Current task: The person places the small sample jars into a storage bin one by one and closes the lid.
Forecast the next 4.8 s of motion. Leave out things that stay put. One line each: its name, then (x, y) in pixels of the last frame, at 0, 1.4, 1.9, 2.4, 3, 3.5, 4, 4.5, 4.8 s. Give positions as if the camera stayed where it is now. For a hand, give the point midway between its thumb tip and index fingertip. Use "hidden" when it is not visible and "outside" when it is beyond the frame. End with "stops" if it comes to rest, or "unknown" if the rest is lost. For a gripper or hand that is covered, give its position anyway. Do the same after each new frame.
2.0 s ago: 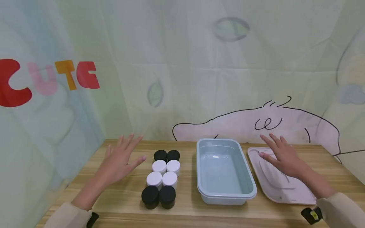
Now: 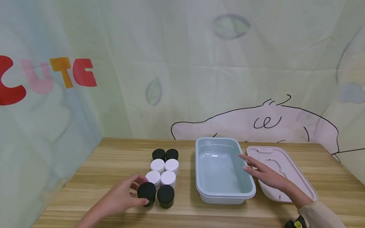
small black jar: (147, 194) (210, 168) (226, 172) (231, 181) (236, 186) stops
left hand: (144, 190) (204, 165) (220, 168) (226, 178) (228, 184) (228, 181) (204, 168) (177, 175) (165, 181)

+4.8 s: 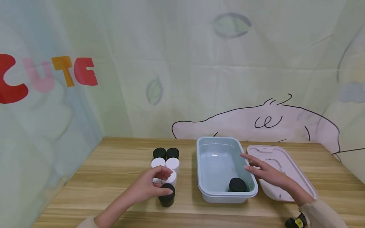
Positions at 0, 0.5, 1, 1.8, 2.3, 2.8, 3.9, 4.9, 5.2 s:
small black jar: (167, 196) (167, 196) (166, 195) (169, 188) (185, 173) (205, 168) (221, 181) (223, 185) (223, 186)
left hand: (166, 180) (161, 187) (162, 192) (165, 184) (179, 171) (199, 164) (215, 177) (215, 186) (215, 186)

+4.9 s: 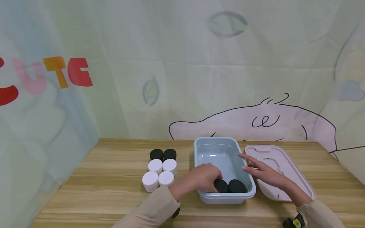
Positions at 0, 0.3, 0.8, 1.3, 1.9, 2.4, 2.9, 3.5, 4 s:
small white jar: (151, 182) (151, 182) (151, 182) (151, 182) (151, 182) (148, 182) (148, 183) (153, 168) (179, 160)
left hand: (213, 187) (213, 187) (207, 175) (178, 168) (148, 172) (146, 178) (146, 178) (151, 163) (176, 157)

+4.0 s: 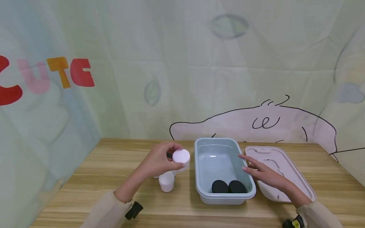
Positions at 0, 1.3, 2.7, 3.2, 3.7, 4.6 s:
small white jar: (181, 160) (228, 166) (231, 174) stops
left hand: (177, 157) (222, 163) (224, 173) (218, 164) (188, 157) (162, 171)

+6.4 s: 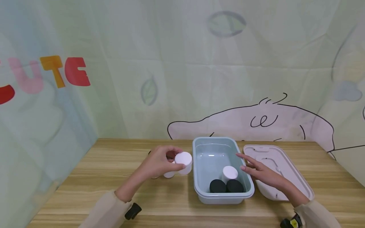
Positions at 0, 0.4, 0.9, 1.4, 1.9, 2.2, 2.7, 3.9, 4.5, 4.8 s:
small white jar: (184, 163) (201, 157) (215, 162) (216, 168) (216, 172) stops
left hand: (177, 159) (195, 154) (208, 159) (210, 165) (208, 173) (208, 173) (205, 174) (156, 157) (148, 164) (149, 165)

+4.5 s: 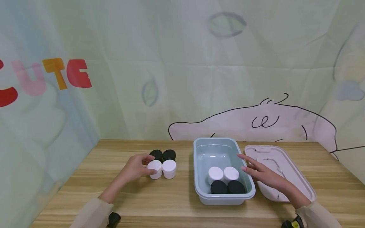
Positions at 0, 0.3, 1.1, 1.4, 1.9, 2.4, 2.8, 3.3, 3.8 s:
small white jar: (155, 169) (155, 170) (157, 158) (166, 152) (193, 148) (214, 151) (225, 156) (226, 160) (226, 162)
left hand: (149, 165) (149, 166) (152, 155) (161, 149) (187, 145) (208, 148) (218, 152) (219, 157) (218, 159)

